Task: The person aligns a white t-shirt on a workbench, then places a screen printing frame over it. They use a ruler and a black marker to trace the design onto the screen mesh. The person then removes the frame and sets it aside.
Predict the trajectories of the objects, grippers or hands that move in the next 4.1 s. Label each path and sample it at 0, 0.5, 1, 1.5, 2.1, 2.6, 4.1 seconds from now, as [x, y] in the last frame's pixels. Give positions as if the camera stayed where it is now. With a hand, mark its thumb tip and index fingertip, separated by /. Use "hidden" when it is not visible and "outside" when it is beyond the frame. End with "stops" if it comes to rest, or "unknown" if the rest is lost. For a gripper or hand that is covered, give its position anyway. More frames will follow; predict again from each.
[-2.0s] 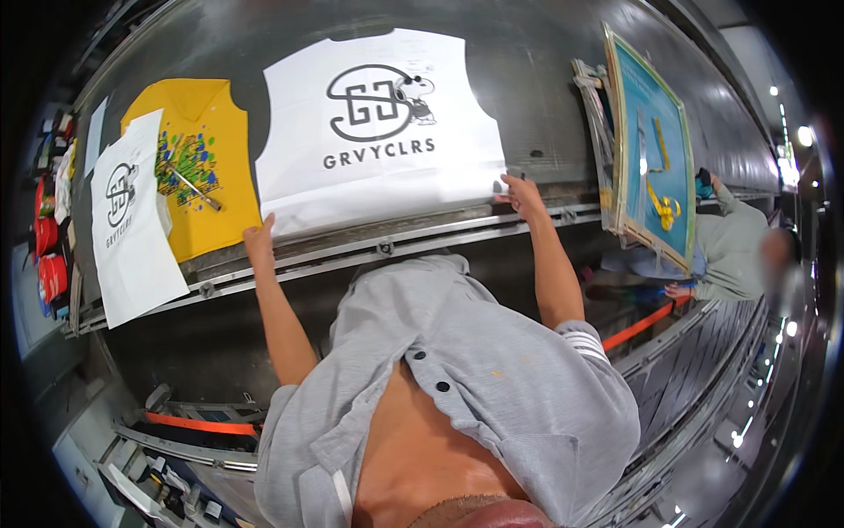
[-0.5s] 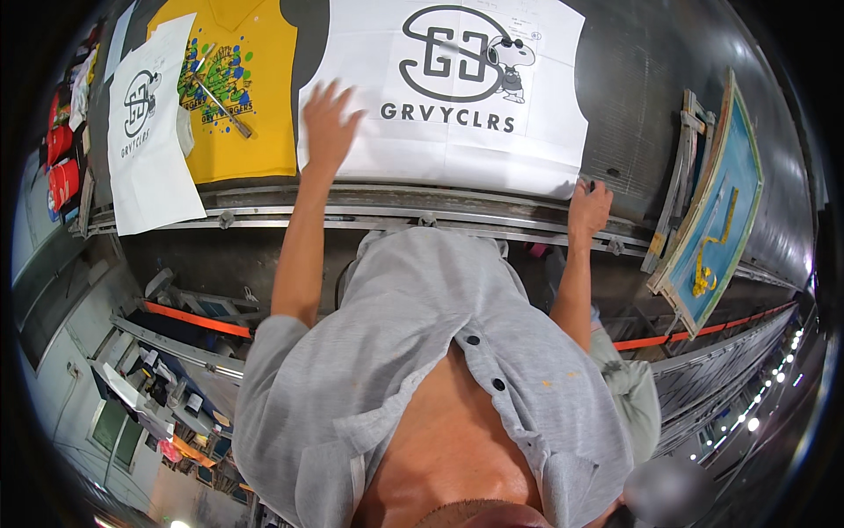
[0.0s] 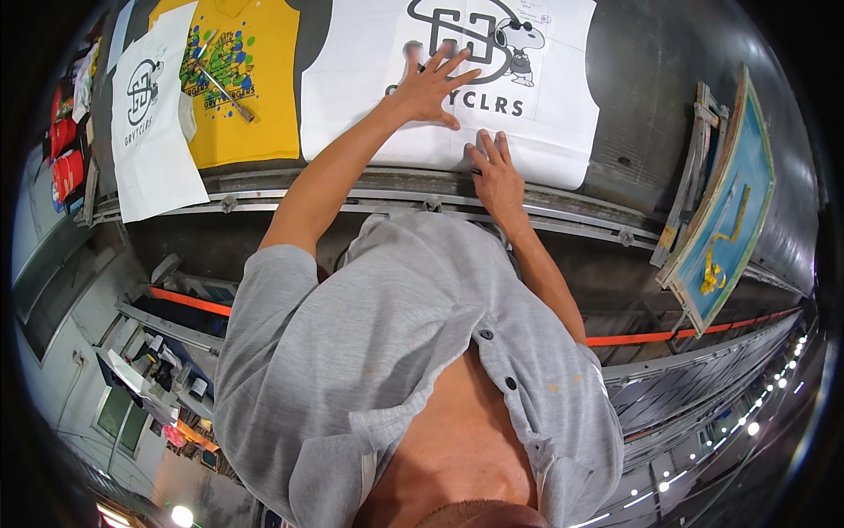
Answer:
white printed t-shirt panel: [451, 66] [451, 66] [451, 66] [448, 57] [454, 60] [457, 65] [294, 55]
black marker: [475, 172] [480, 171] [482, 169] [593, 178] [603, 180] hidden hidden
left hand: [452, 127]/[478, 72] [465, 135]/[470, 86] [427, 154]/[433, 118] [306, 135]/[288, 141] [297, 113]/[301, 120] [254, 108]/[261, 104] [179, 97]/[180, 96]
right hand: [477, 174]/[470, 152] [484, 173]/[477, 153] [486, 173]/[478, 152] [583, 171]/[585, 180] [585, 166]/[587, 179] [627, 165]/[622, 159] [428, 120]/[437, 115]

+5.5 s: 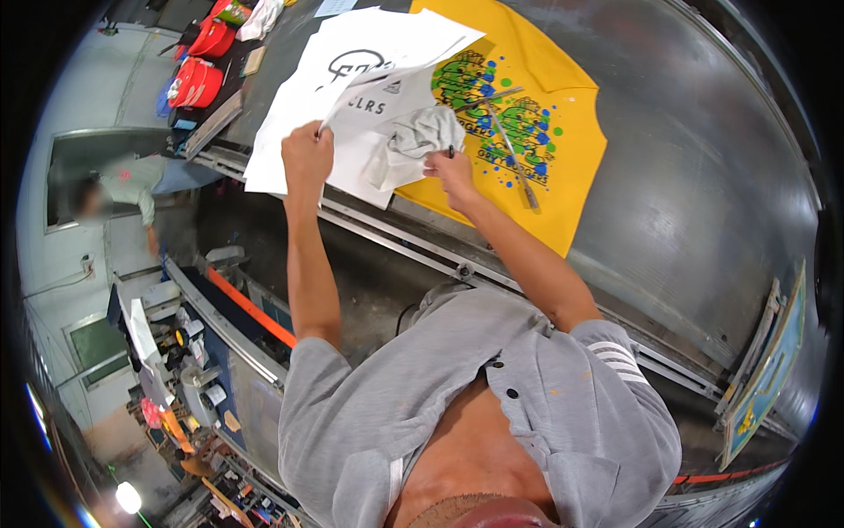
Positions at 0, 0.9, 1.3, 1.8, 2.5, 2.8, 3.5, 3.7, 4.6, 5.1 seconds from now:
white printed t-shirt panel: [356, 63] [238, 64] [307, 76] [369, 93] stops
white printed t-shirt panel: [363, 125] [309, 110] [458, 166] [518, 246] [706, 254] [679, 245] [672, 244] [677, 243] [677, 256] [682, 254]
crumpled white rag: [419, 140] [513, 81] stops
black marker: [450, 152] [357, 90] [558, 247] [572, 315] [714, 363] [718, 336] [718, 323] [721, 326] [718, 335] [721, 335]
left hand: [323, 130]/[324, 128] [191, 115]/[193, 117] [338, 106]/[342, 97] [409, 160]/[403, 147] [582, 231]/[566, 227] [602, 223]/[579, 211] [592, 234]/[581, 212] [595, 229]/[583, 207] [594, 241]/[584, 224] [596, 235]/[587, 219]
right hand: [425, 152]/[426, 150] [328, 110]/[343, 105] [526, 267]/[524, 250] [550, 342]/[542, 327] [704, 363]/[703, 358] [709, 335]/[704, 334] [706, 318]/[706, 320] [709, 319]/[709, 319] [708, 329]/[708, 330] [711, 327]/[712, 329]

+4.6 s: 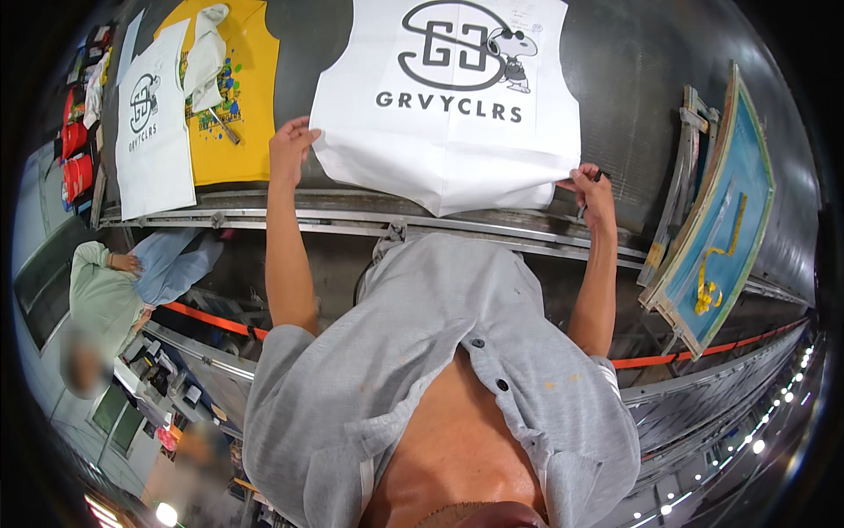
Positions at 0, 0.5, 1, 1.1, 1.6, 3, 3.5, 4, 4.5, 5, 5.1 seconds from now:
teal screen printing frame: [717, 218] [717, 218] [717, 218] [717, 218] [717, 218] [717, 218] [717, 218] [717, 218] [709, 222] [703, 205] [704, 195]
black marker: [596, 176] [598, 173] [597, 182] [593, 185] [487, 137] [498, 14] [505, 177] [549, 167] [718, 319] hidden hidden
clear plastic ruler: [715, 224] [715, 224] [715, 224] [715, 224] [715, 224] [715, 224] [715, 224] [715, 224] [696, 225] [690, 207] [689, 210]
left hand: [318, 132]/[310, 121] [307, 127]/[298, 118] [319, 149]/[310, 139] [323, 150]/[314, 140] [447, 158]/[436, 114] [446, 25]/outside unknown
right hand: [573, 170]/[576, 172] [575, 167]/[578, 168] [572, 181]/[575, 182] [570, 181]/[573, 181] [485, 133]/[499, 108] [487, 15]/[500, 1] [503, 171]/[519, 148] [550, 166]/[551, 163] [717, 311]/[714, 318] [718, 312]/[711, 317] [721, 310]/[716, 310]

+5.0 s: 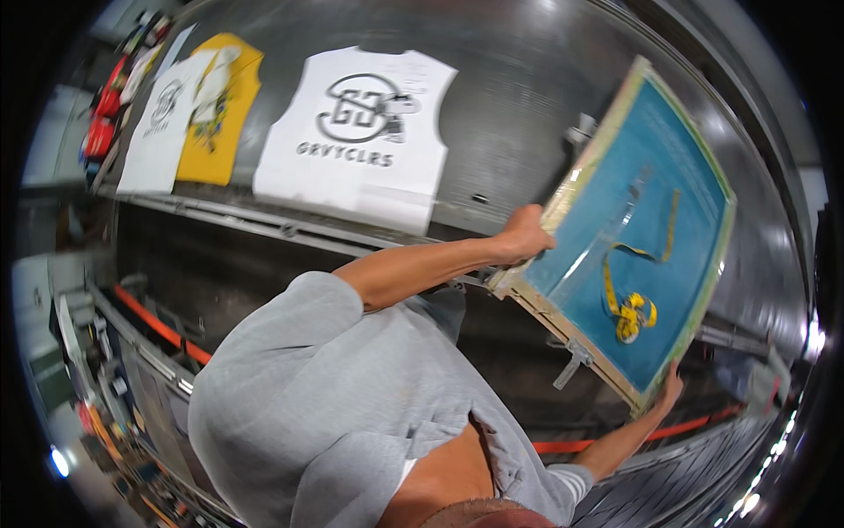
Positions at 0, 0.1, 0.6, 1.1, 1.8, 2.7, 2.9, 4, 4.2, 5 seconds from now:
teal screen printing frame: [630, 238] [624, 220] [430, 105] [394, 110] [384, 125] [397, 125] [398, 138] [394, 122] [395, 118] [394, 115]
black marker: hidden hidden hidden hidden hidden hidden [552, 204] [514, 189] stops
yellow measuring tape: [629, 310] [628, 303] [407, 162] [366, 156] [383, 161] stops
clear plastic ruler: [604, 231] [593, 224] [360, 108] [314, 119] [326, 108] stops
left hand: [547, 243]/[543, 233] [522, 223]/[518, 211] [309, 145]/[305, 145] [291, 154]/[280, 141] [286, 144]/[278, 118] [288, 138]/[284, 111] [289, 134]/[285, 110] [288, 146]/[282, 116] stops
right hand: [675, 363]/[669, 374] [675, 354]/[671, 360] [544, 206]/[560, 214] [482, 181]/[501, 186] [484, 174]/[504, 167] [501, 176]/[513, 173] [536, 199]/[540, 198] [494, 187]/[515, 178] [500, 189]/[518, 178] [501, 191]/[518, 178]

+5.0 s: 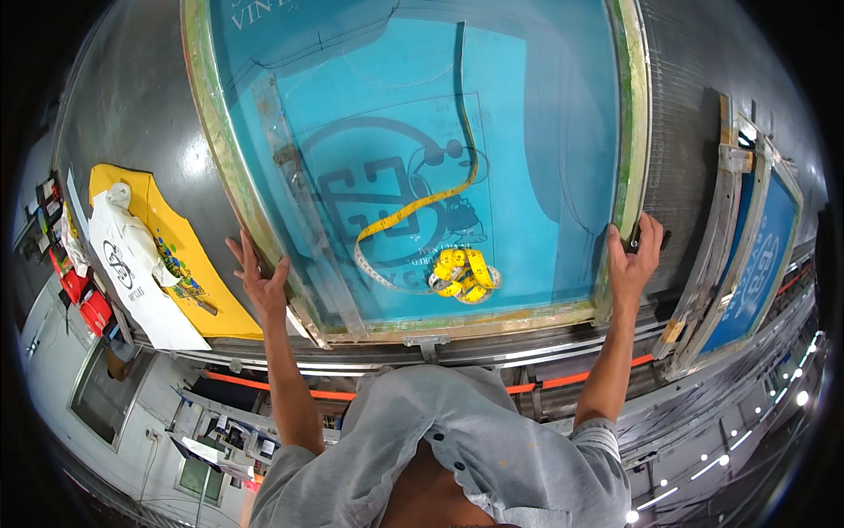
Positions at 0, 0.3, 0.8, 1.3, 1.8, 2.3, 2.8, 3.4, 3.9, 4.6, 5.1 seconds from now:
teal screen printing frame: [422, 158] [420, 159] [419, 156] [418, 154] [415, 168] [441, 186] [440, 187] [419, 146] [420, 129] [422, 135] [421, 137]
left hand: [285, 260]/[241, 230] [284, 263]/[240, 234] [289, 267]/[241, 237] [299, 267]/[252, 234] [287, 260]/[246, 235] [273, 248]/[236, 222] [273, 251]/[235, 224] [291, 262]/[246, 233] [304, 267]/[260, 234] [303, 268]/[258, 237] [301, 267]/[255, 239]
right hand: [615, 228]/[638, 210] [616, 233]/[639, 213] [620, 234]/[641, 215] [631, 229]/[648, 215] [621, 225]/[643, 211] [615, 219]/[640, 201] [617, 218]/[639, 199] [621, 226]/[646, 205] [638, 227]/[656, 211] stops

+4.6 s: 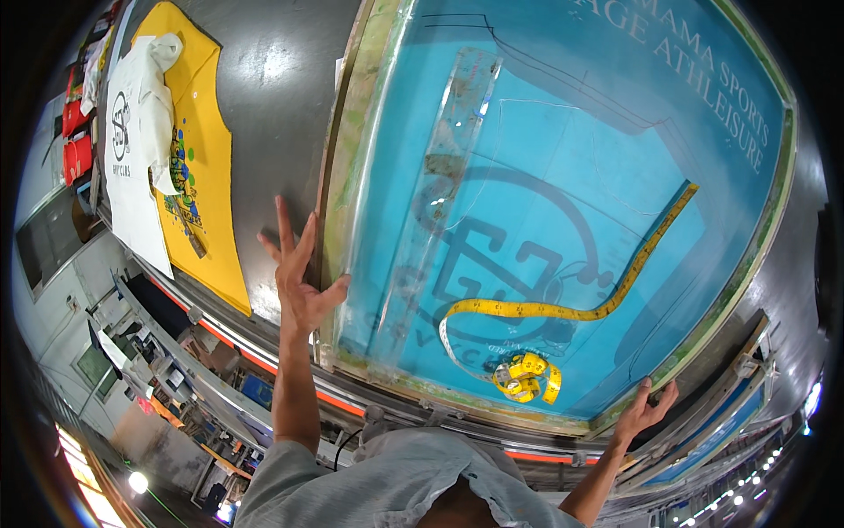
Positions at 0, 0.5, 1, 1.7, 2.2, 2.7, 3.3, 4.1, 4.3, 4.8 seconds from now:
teal screen printing frame: [554, 218] [551, 218] [544, 224] [553, 227] [556, 226] [555, 274] [555, 268] [555, 226] [554, 223] [554, 219]
left hand: [350, 278]/[312, 211] [348, 275]/[307, 211] [344, 272]/[304, 212] [323, 262]/[283, 204] [323, 264]/[281, 205] [307, 238]/[280, 190] [312, 240]/[286, 189] [323, 258]/[291, 200] [332, 264]/[295, 205] [345, 277]/[306, 215]

